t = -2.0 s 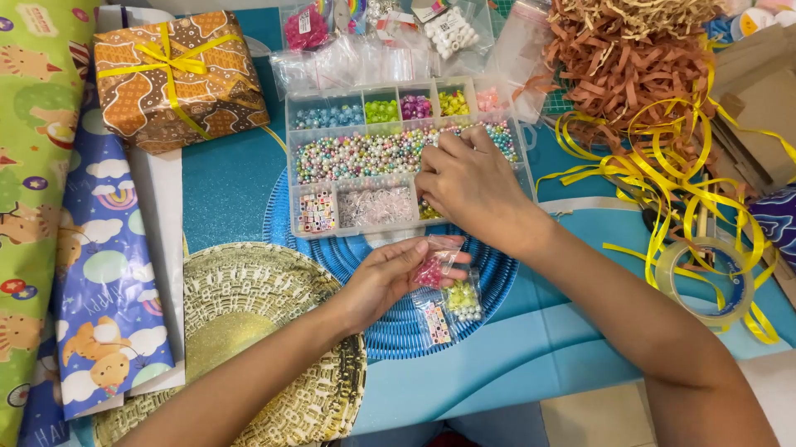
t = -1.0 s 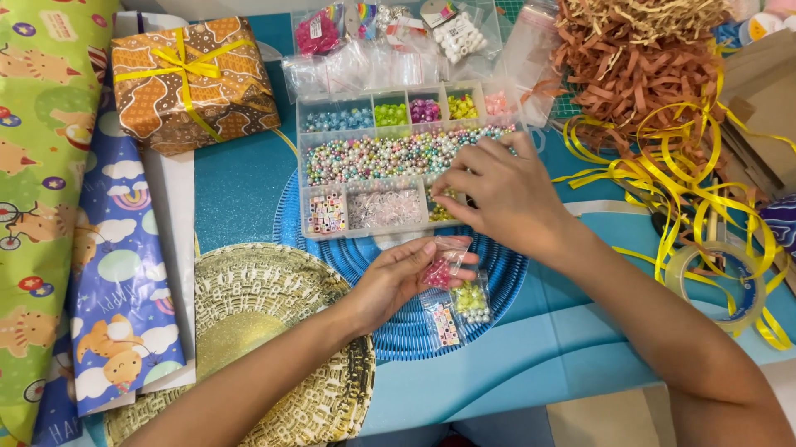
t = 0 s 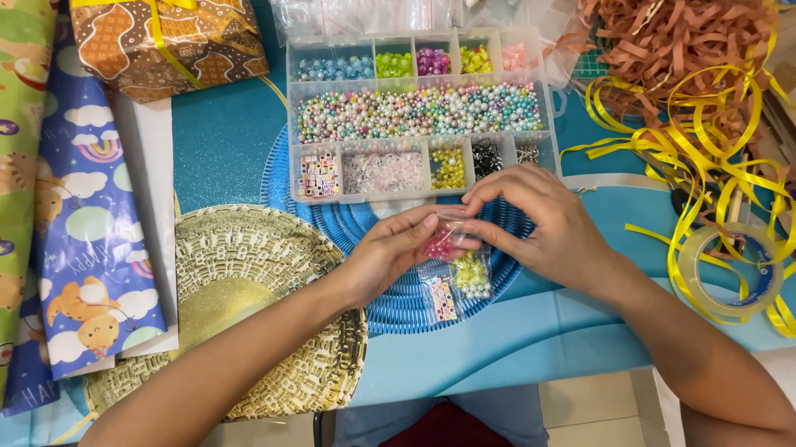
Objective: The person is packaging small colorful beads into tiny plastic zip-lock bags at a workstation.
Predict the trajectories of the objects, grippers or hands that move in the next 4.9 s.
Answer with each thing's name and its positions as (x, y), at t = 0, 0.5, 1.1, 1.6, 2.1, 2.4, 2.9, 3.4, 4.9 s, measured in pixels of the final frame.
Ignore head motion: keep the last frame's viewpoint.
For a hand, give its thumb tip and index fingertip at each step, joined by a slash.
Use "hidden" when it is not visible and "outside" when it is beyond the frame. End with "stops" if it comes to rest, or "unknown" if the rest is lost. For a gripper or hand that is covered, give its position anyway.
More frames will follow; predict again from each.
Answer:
small zip bag of pink beads: (443, 238) (458, 237) (459, 226) (466, 244) (474, 253) (455, 280) (449, 284) stops
left hand: (433, 217)/(468, 214) (454, 231)/(479, 220) (466, 251)/(482, 236) (461, 241)/(480, 235) (421, 215)/(429, 212) (419, 216)/(427, 205) (424, 223)/(431, 211) (451, 167)/(462, 148) (456, 214)/(434, 182)
right hand: (464, 223)/(463, 211) (469, 215)/(474, 208) (470, 212)/(474, 194) (464, 226)/(470, 200) (481, 239)/(483, 215) (460, 270)/(455, 244) (495, 201)/(477, 210) (493, 206)/(499, 210) (475, 218)/(476, 193)

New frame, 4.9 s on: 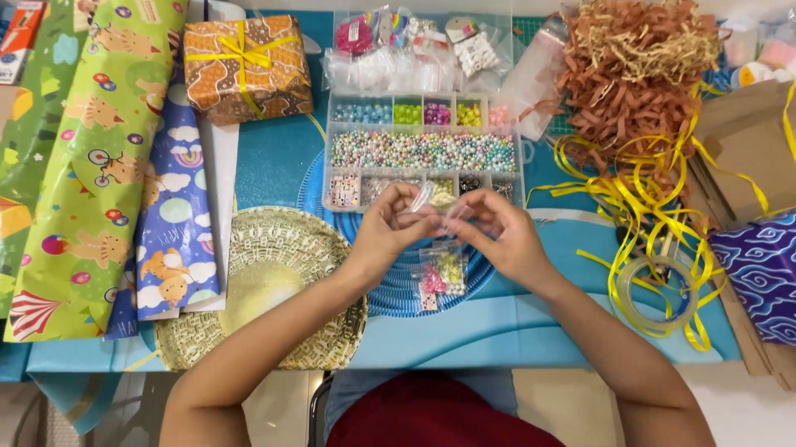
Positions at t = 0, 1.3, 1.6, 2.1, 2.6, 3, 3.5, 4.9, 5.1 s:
clear zip bag for key ring: (430, 209) (438, 239) (441, 237) (439, 233) (434, 237) stops
left hand: (437, 222)/(424, 199) (439, 245)/(434, 233) (437, 245)/(434, 228) (433, 245)/(428, 226) (433, 249)/(421, 231) (436, 251)/(424, 227) (435, 249)/(424, 228) (439, 256)/(425, 227) (435, 249)/(431, 231)
right hand: (450, 226)/(452, 209) (446, 245)/(449, 229) (448, 242)/(446, 240) (433, 244)/(436, 227) (434, 255)/(436, 229) stops

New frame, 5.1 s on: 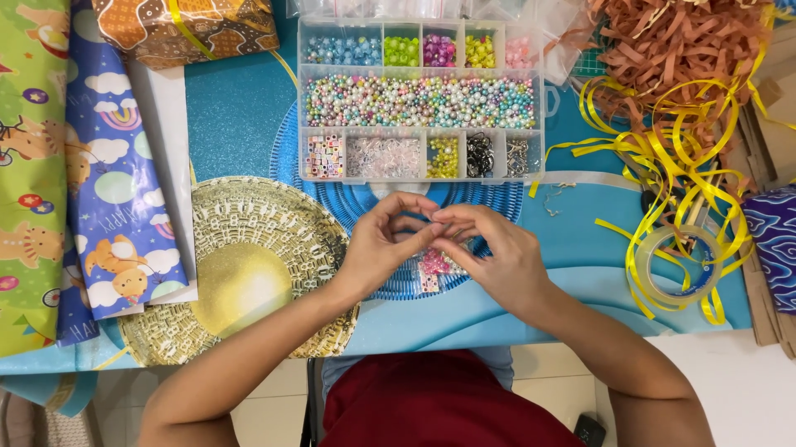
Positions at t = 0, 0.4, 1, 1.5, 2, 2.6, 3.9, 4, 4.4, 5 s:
clear zip bag for key ring: (437, 223) (454, 225) (445, 229) (445, 229) (438, 220) (439, 223) (428, 221) (427, 218) (437, 230) (436, 242)
left hand: (439, 231)/(434, 208) (438, 231)/(425, 194) (432, 232)/(428, 200) (436, 239)/(430, 202) (427, 229)/(405, 204) (438, 239)/(412, 217) (431, 245)/(407, 223) (429, 237)/(403, 217) (417, 205)/(426, 185) (433, 229)/(459, 229)
right hand: (436, 239)/(439, 213) (436, 239)/(440, 200) (457, 228)/(454, 203) (454, 229)/(453, 204) (435, 236)/(447, 218) (435, 234)/(429, 231) (452, 228)/(435, 223) (441, 229)/(428, 223) (459, 217)/(449, 218) (449, 235)/(446, 241)

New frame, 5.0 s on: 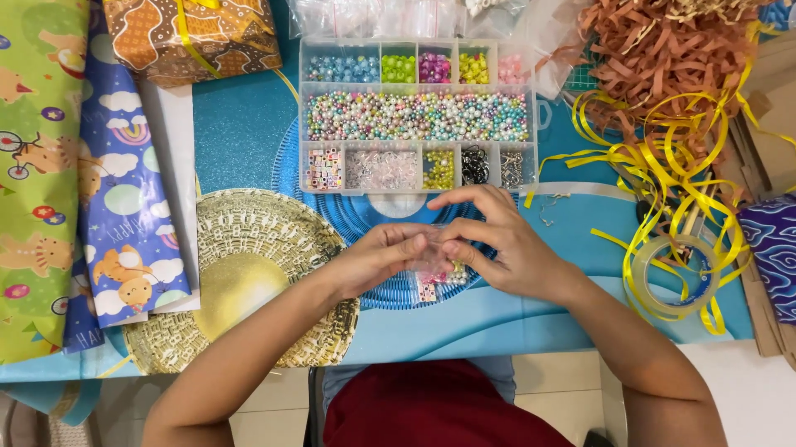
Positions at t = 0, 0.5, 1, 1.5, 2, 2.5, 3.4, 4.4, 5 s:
clear zip bag for key ring: (430, 251) (446, 243) (447, 239) (443, 241) (442, 243) (438, 245) (430, 236) (439, 247) (439, 248)
metal key ring: hidden hidden hidden hidden (483, 161) (435, 236) (430, 240) (440, 248) (441, 250)
left hand: (427, 238)/(455, 239) (445, 263)/(456, 237) (436, 241)/(450, 220) (430, 234)/(447, 215) (430, 235)/(450, 217) (434, 254)/(448, 232) (417, 223)/(446, 224) (421, 224)/(424, 216) (427, 224)/(428, 215)
right hand: (442, 244)/(440, 250) (466, 225)/(471, 223) (514, 165)/(516, 157) (483, 166)/(492, 164) (492, 156)/(496, 159) (438, 232)/(435, 226) (438, 227)/(450, 223) (448, 239)/(448, 230) (440, 239)/(442, 228)

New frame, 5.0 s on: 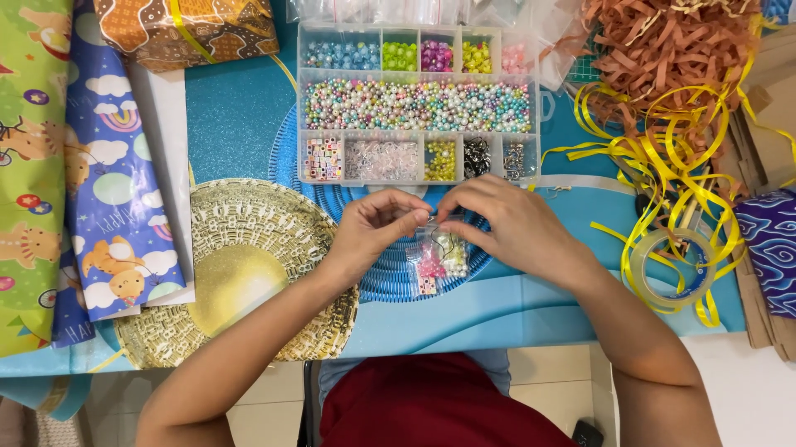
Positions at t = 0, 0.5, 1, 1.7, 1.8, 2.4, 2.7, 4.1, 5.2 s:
left hand: (428, 214)/(429, 205) (436, 229)/(428, 207) (435, 229)/(426, 209) (432, 227)/(427, 210) (425, 234)/(423, 211) (414, 240)/(413, 232) (415, 237)/(416, 229) (420, 215)/(421, 212) (406, 206)/(412, 188)
right hand: (442, 230)/(444, 219) (432, 229)/(440, 222) (432, 231)/(437, 227) (449, 228)/(450, 227) (467, 216)/(470, 213) (456, 241)/(463, 229) (450, 241)/(454, 219) (480, 206)/(473, 200) outside

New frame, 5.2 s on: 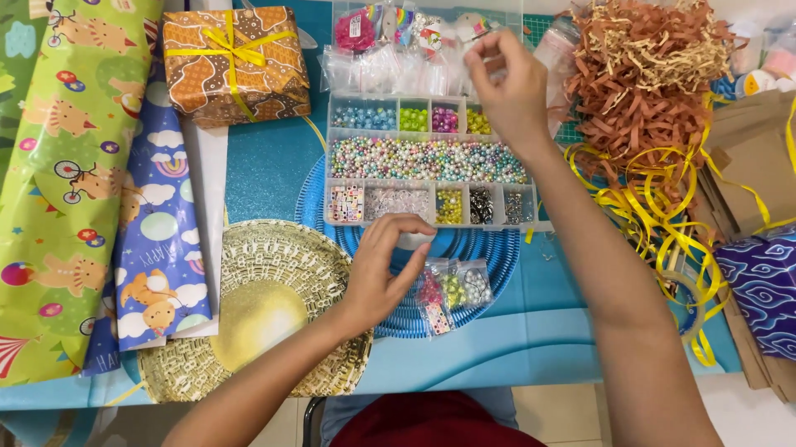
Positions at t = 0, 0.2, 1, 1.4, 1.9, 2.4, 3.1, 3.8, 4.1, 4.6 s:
empty clear zip bag: (468, 65) (468, 86) (439, 58) (442, 255) (443, 267) (440, 267) (449, 270) (449, 271) (446, 283) (452, 277)
left hand: (427, 247)/(431, 232) (426, 245)/(427, 231) (426, 245)/(425, 230) (459, 282)/(434, 214) (467, 289)/(455, 235) (458, 283)/(445, 242) (454, 276)/(453, 250) (446, 261)/(446, 254) (449, 273)/(449, 259) (466, 301)/(462, 247)
right hand: (472, 54)/(472, 59) (484, 91)/(481, 96) (443, 54)/(447, 61) (468, 244)/(465, 242) (469, 255)/(477, 234) (505, 303)/(495, 301) (465, 295)/(501, 245) (454, 264)/(457, 251) (453, 270)/(457, 263) (469, 262)/(458, 257)

